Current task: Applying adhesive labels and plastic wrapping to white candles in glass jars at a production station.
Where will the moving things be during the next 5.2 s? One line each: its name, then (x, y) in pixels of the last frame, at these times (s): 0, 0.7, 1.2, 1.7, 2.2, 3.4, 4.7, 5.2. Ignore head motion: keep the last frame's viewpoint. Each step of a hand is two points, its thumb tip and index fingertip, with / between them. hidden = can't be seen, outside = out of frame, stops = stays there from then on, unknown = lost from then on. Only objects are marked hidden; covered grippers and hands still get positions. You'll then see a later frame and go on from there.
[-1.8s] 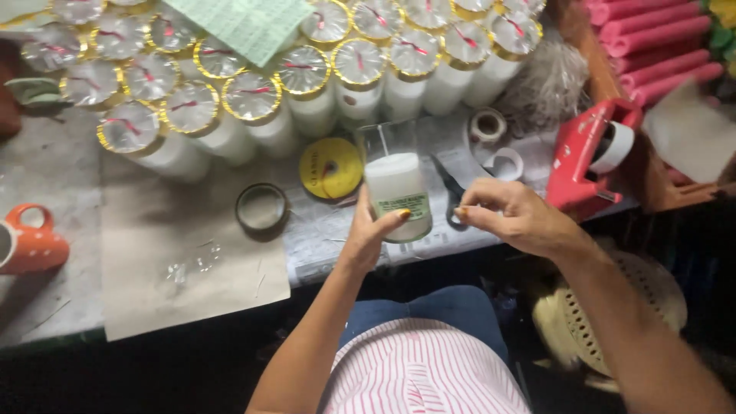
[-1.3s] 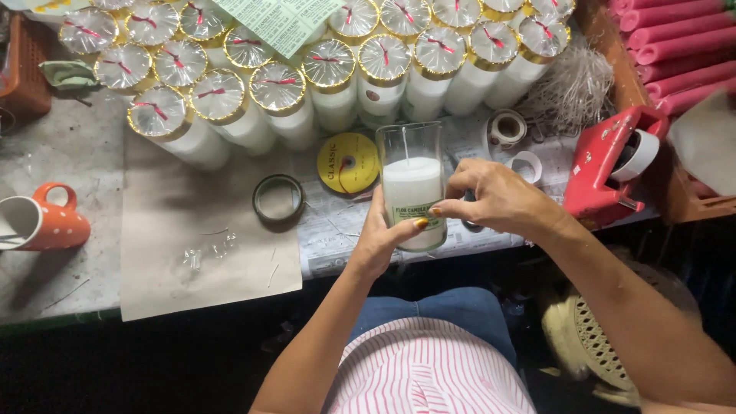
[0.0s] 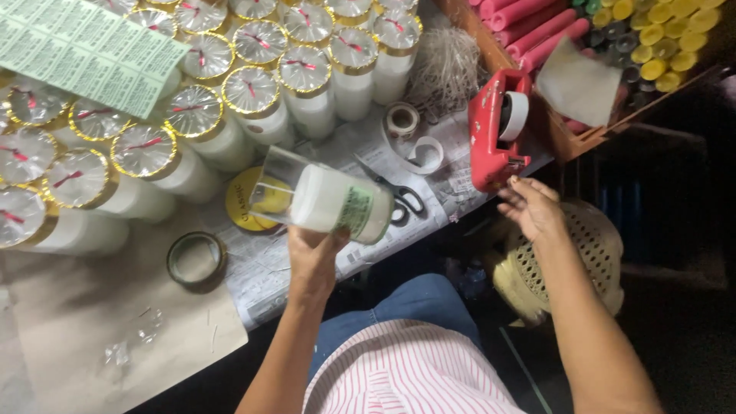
white candle in open glass jar: (324, 198) (318, 213) (304, 225) (317, 196) (325, 190) stops
small round brown sticker: hidden hidden hidden hidden hidden (412, 120) (399, 191) (368, 221)
left hand: (352, 231)/(314, 190) (359, 247)/(290, 202) (354, 251)/(286, 209) (341, 226)/(305, 185) (316, 235)/(296, 221) (416, 133)/(413, 127) (390, 214)/(390, 188) (367, 243)/(368, 215)
right hand: (511, 180)/(513, 181) (372, 230)/(381, 240) (345, 242)/(353, 257) (378, 256)/(379, 250) (421, 143)/(419, 141) (419, 125)/(420, 120) (412, 193)/(402, 188) (374, 219)/(373, 215)

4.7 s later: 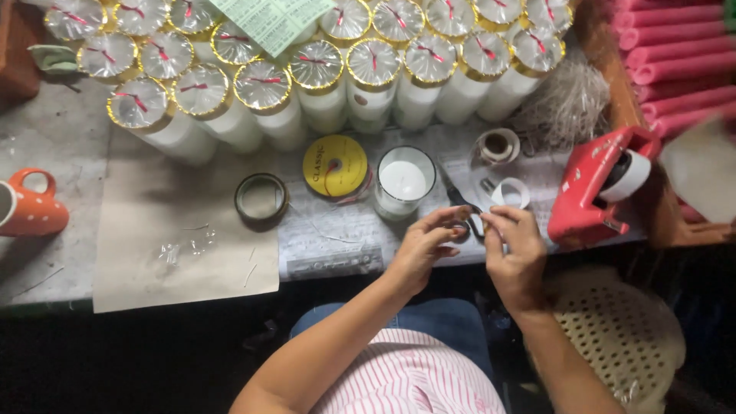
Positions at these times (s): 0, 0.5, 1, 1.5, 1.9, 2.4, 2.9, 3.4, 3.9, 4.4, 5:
white candle in open glass jar: (404, 183) (404, 183) (402, 187) (417, 210) (412, 215) (410, 212) (403, 189) (407, 183) stops
gold tape roll: (261, 199) (261, 199) (261, 199) (261, 199) (261, 199) (261, 199) (261, 199) (282, 212) (361, 267) (366, 271) (379, 257)
small round brown sticker: (477, 215) (436, 232) (473, 241) (445, 209) (425, 201) (428, 206) hidden hidden hidden hidden hidden
left hand: (458, 233)/(467, 208) (425, 253)/(437, 227) (391, 229)/(375, 156) (410, 194)/(424, 174) (403, 200)/(419, 181) (414, 216)/(413, 177) (371, 222)/(354, 173) (274, 233)/(276, 227) (330, 275)/(341, 266) (345, 274)/(358, 267) (385, 285)/(390, 275)
right hand: (490, 223)/(483, 214) (443, 233)/(444, 229) (481, 246)/(484, 243) (459, 207)/(456, 211) (435, 200)/(434, 204) (428, 199)/(448, 184) (396, 218)/(428, 166) (445, 235)/(456, 211) (392, 261)/(378, 252) (393, 264)/(386, 261) (427, 241)/(419, 233)

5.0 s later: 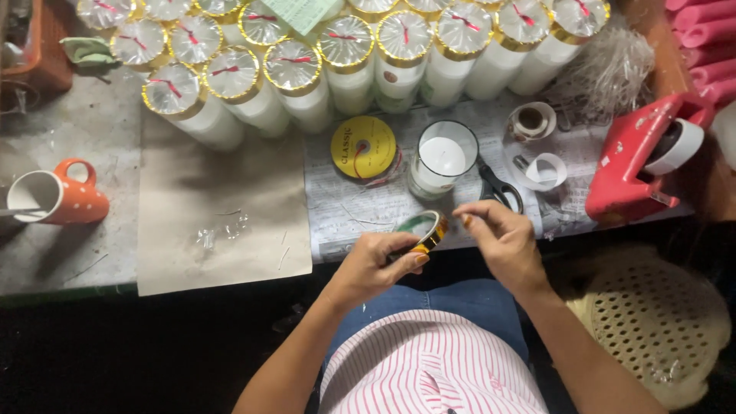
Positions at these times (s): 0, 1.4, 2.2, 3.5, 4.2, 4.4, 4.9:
gold tape roll: (419, 233) (421, 243) (427, 239) (350, 154) (354, 150) (354, 152) (353, 159)
left hand: (426, 261)/(430, 251) (426, 257)/(428, 249) (438, 261)/(437, 256) (373, 179)/(364, 182) (376, 178)/(366, 178) (377, 182)/(366, 181) (376, 188)/(365, 188)
right hand: (465, 217)/(456, 209) (461, 239)/(453, 224) (463, 221)/(462, 219) (493, 181)/(497, 179) (489, 160)/(491, 156) (481, 153)/(484, 149) (486, 167)/(476, 152)

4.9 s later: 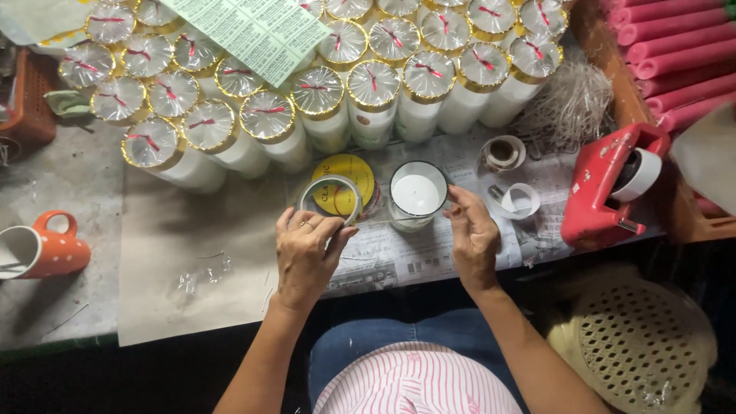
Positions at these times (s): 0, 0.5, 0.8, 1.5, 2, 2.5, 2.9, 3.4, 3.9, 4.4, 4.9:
white candle in open glass jar: (416, 195) (416, 199) (419, 198) (411, 206) (412, 206) (414, 204) (414, 209) (414, 205) (416, 203) (414, 211) (409, 208)
gold tape roll: (330, 202) (326, 201) (322, 190) (358, 163) (347, 198) (346, 202) (335, 167) (351, 184) (350, 213) (317, 187) (356, 171)
left hand: (353, 229)/(343, 229) (350, 230)/(340, 228) (347, 216)/(337, 217) (377, 188)/(366, 187) (382, 214)/(368, 217) (382, 221)/(371, 221) (357, 196)/(345, 193) (383, 208)/(366, 208) (390, 223)/(373, 231) (348, 213)/(332, 210) (378, 200)/(364, 194)
right hand: (458, 206)/(449, 190) (394, 230)/(457, 168) (393, 222)/(441, 169) (402, 235)/(425, 168) (423, 241)/(417, 164) (386, 228)/(441, 177) (388, 235)/(429, 187) (418, 243)/(411, 173) (399, 240)/(440, 179) (390, 237)/(434, 183) (407, 244)/(415, 168)

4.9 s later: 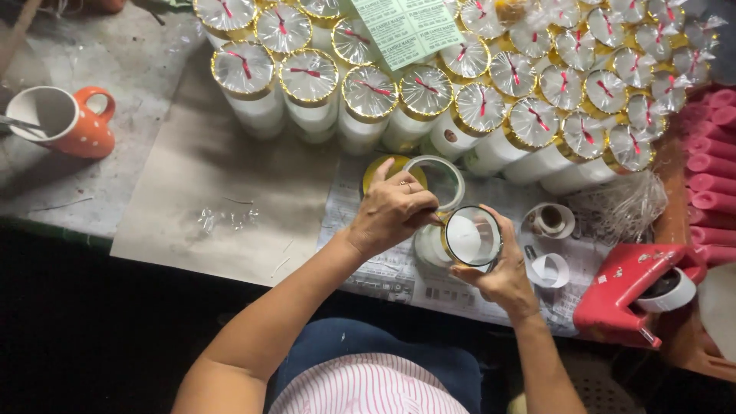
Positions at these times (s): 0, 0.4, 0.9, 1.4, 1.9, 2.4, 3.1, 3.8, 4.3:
gold tape roll: (434, 184) (415, 206) (416, 210) (445, 181) (435, 189) (422, 220) (444, 171) (418, 197) (407, 171)
left hand: (443, 220)/(431, 208) (443, 241)/(427, 235) (442, 247)/(428, 242) (449, 216)/(440, 205) (452, 224)/(438, 213) (455, 250)/(439, 249) (448, 204)/(441, 193) (446, 231)/(432, 228) (413, 204)/(405, 201)
right hand: (449, 272)/(486, 205) (452, 276)/(509, 213) (434, 253)/(501, 229) (448, 276)/(486, 211) (454, 269)/(513, 219) (439, 255)/(497, 216) (449, 274)/(484, 209) (442, 272)/(500, 213) (435, 254)/(492, 206)

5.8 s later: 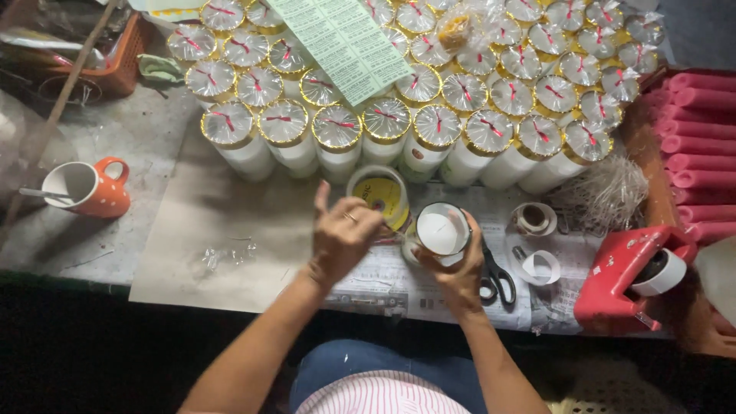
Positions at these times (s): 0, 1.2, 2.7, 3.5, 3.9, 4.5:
gold tape roll: (377, 195) (387, 203) (417, 193) (414, 186) (419, 183) (330, 198)
black scissors: (493, 273) (493, 273) (493, 265) (490, 221) (453, 215) (487, 218)
left hand: (387, 222)/(381, 222) (412, 235)/(399, 230) (421, 212)/(418, 206) (413, 206)/(418, 206) (414, 204)/(419, 208) (336, 225)/(338, 226)
right hand: (412, 253)/(462, 212) (417, 272)/(468, 230) (491, 279)/(500, 264) (525, 239)/(515, 217) (476, 221)/(484, 226) (498, 235)/(496, 228)

